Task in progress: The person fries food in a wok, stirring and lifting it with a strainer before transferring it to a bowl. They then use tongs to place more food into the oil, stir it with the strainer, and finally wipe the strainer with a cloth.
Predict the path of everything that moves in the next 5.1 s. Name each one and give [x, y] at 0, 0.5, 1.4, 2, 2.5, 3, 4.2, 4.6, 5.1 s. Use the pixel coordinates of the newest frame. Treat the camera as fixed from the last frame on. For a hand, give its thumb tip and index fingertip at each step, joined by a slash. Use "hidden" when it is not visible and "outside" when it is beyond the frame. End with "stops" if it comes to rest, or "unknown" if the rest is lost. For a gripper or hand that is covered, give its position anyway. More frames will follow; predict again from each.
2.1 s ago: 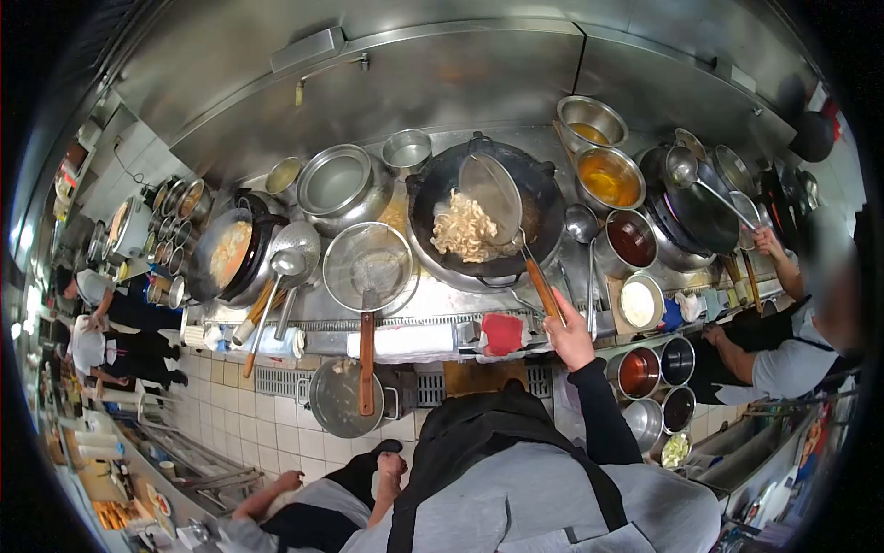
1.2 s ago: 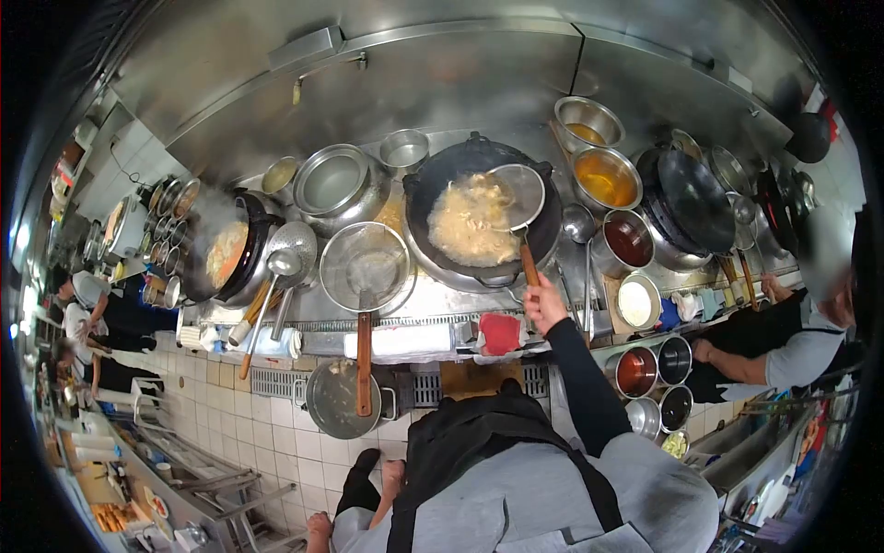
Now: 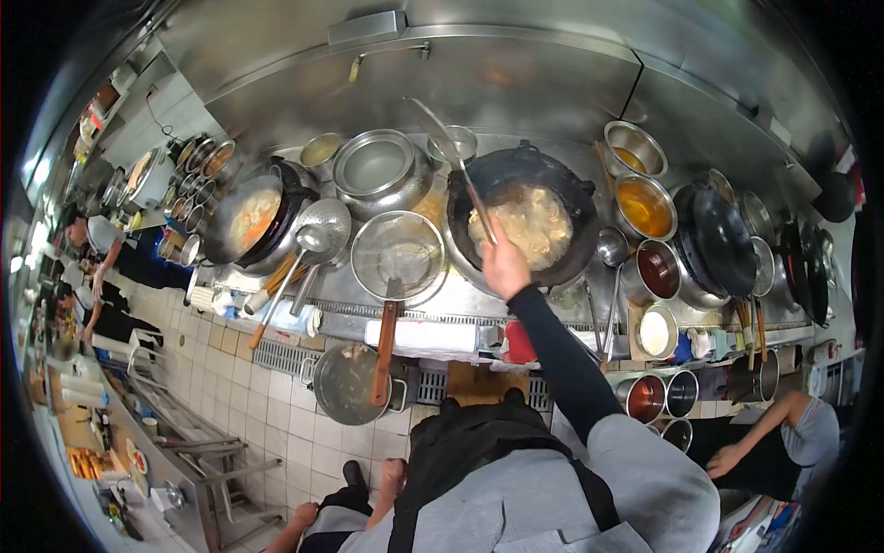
wire mesh strainer with wooden handle: [446, 144] [485, 166] [543, 235] [540, 201] [584, 229] [529, 203] [445, 168] [551, 218] [574, 203]
left hand: [403, 457]/[406, 463] [400, 465]/[400, 470] [399, 445]/[404, 449] [401, 447]/[403, 449] [404, 453]/[406, 454] [400, 453]/[400, 453] [402, 477]/[399, 474] [393, 448]/[396, 451] [401, 430]/[402, 433]
right hand: [487, 246]/[495, 217] [529, 292]/[538, 265] [575, 317]/[570, 310] [584, 321]/[591, 296] [582, 323]/[590, 306] [575, 299]/[574, 281] [496, 277]/[503, 247] [584, 338]/[595, 311] [593, 316]/[604, 295]

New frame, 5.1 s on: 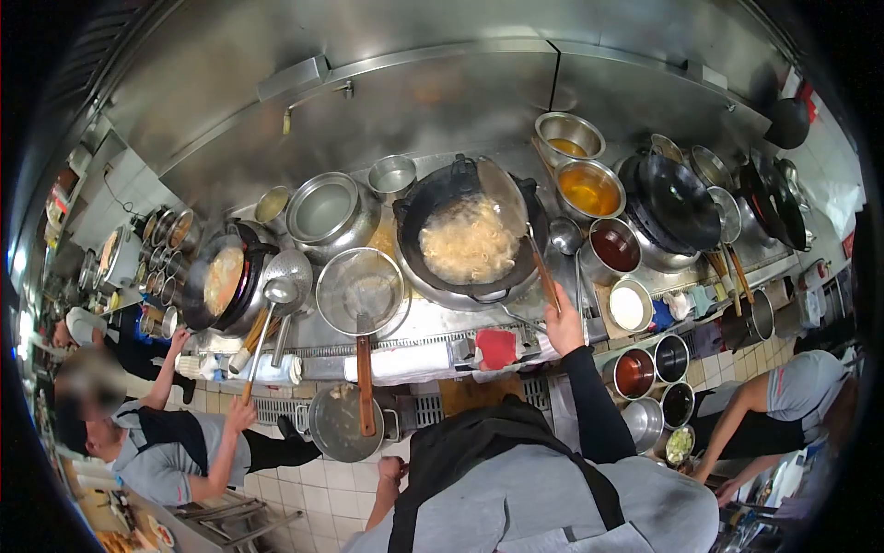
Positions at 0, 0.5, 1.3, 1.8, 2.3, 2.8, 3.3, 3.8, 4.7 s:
wire mesh strainer with wooden handle: [507, 203] [493, 240] [481, 210] [501, 223] [460, 203] [375, 180] [383, 204] [496, 216] [485, 242]
left hand: [401, 457]/[403, 460] [412, 484]/[411, 488] [403, 474]/[405, 474] [407, 477]/[406, 475] [405, 481]/[407, 479] [405, 485]/[408, 485] [415, 502]/[413, 503] [386, 466]/[390, 466] [414, 492]/[410, 494]
right hand: [551, 307]/[558, 283] [541, 312]/[540, 308] [545, 317]/[547, 295] [529, 299]/[528, 294] [532, 291]/[527, 271] [450, 266]/[449, 238] [456, 299]/[455, 268] [550, 332]/[555, 300] [539, 315]/[531, 301]

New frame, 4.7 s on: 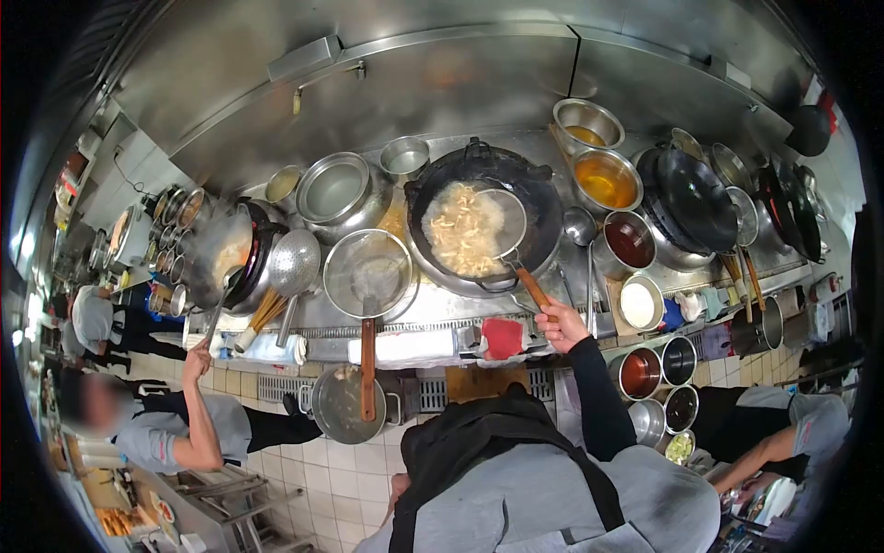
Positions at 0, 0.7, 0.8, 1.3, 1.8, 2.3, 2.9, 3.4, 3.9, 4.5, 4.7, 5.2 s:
wire mesh strainer with wooden handle: [496, 229] [508, 198] [528, 200] [485, 204] [486, 199] [535, 218] [481, 207] [531, 197] [495, 206] [479, 190] [467, 174] [368, 188]
left hand: [411, 478]/[408, 479] [402, 459]/[406, 458] [402, 459]/[406, 458] [405, 464]/[409, 464] [405, 465]/[411, 469] [401, 456]/[404, 455] [405, 465]/[407, 464] [408, 463]/[410, 461] [404, 467]/[409, 467] [401, 465]/[405, 465] [398, 465]/[402, 463] [411, 479]/[413, 478]
right hand: [547, 308]/[540, 293] [573, 311]/[577, 284] [574, 306]/[580, 279] [541, 281]/[538, 268] [567, 303]/[565, 278] [568, 310]/[574, 290] [549, 305]/[548, 281] [571, 300]/[580, 272] [542, 287]/[539, 272] [558, 294]/[560, 268] [541, 280]/[543, 252] [422, 247]/[423, 224]

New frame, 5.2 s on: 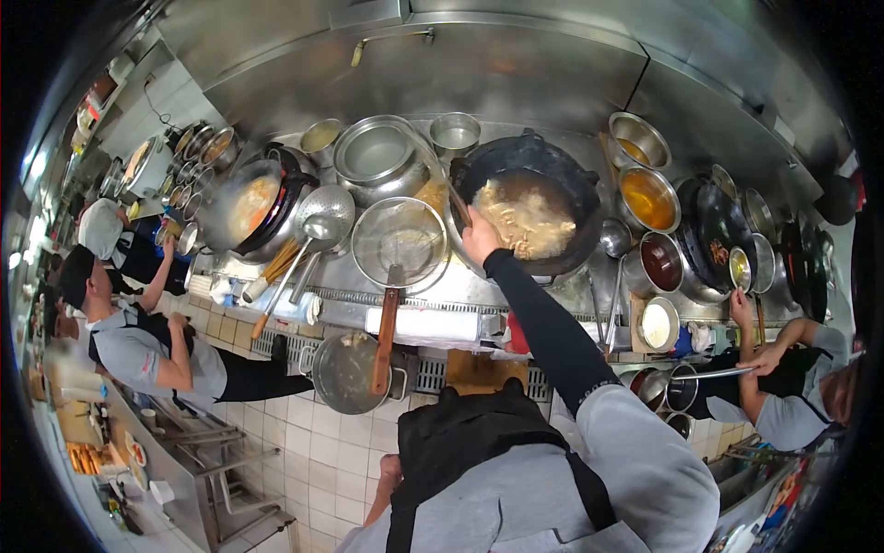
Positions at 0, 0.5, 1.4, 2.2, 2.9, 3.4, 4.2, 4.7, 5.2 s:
wire mesh strainer with wooden handle: [427, 155] [505, 203] [565, 175] [535, 184] [600, 203] [554, 226] [604, 198] [538, 200] [549, 174]
left hand: [403, 459]/[404, 458] [397, 452]/[400, 453] [398, 453]/[397, 451] [397, 441]/[400, 440] [397, 443]/[400, 443] [401, 441]/[404, 442] [405, 439]/[408, 441] [405, 449]/[407, 452] [404, 451]/[407, 458]
right hand: [472, 227]/[476, 203] [565, 327]/[570, 290] [584, 295]/[593, 275] [568, 285]/[581, 256] [608, 305]/[619, 284] [590, 321]/[586, 310] [616, 304]/[626, 284] [577, 285]/[574, 278] [587, 302]/[593, 281]

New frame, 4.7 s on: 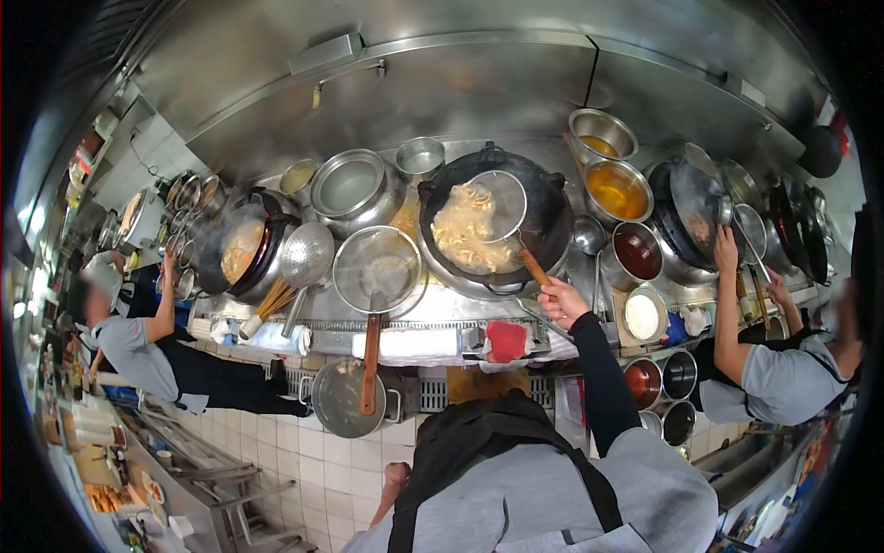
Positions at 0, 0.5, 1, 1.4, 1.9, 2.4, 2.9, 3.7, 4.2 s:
wire mesh strainer with wooden handle: [495, 210] [495, 183] [373, 172] [377, 191] [506, 219] [543, 209] [511, 204] [545, 200] [485, 237]
left hand: [406, 467]/[407, 469] [405, 469]/[409, 475] [386, 478]/[387, 480] [387, 497]/[384, 496] [369, 464]/[369, 464] [395, 453]/[395, 454] [415, 461]/[415, 460] [405, 433]/[407, 433] [411, 433]/[413, 435]
right hand: [545, 287]/[541, 281] [550, 303]/[555, 281] [424, 258]/[429, 234] [428, 296]/[435, 271] [543, 332]/[555, 308] [571, 301]/[578, 280] [566, 312]/[570, 286] [579, 300]/[588, 277] [549, 304]/[547, 301]

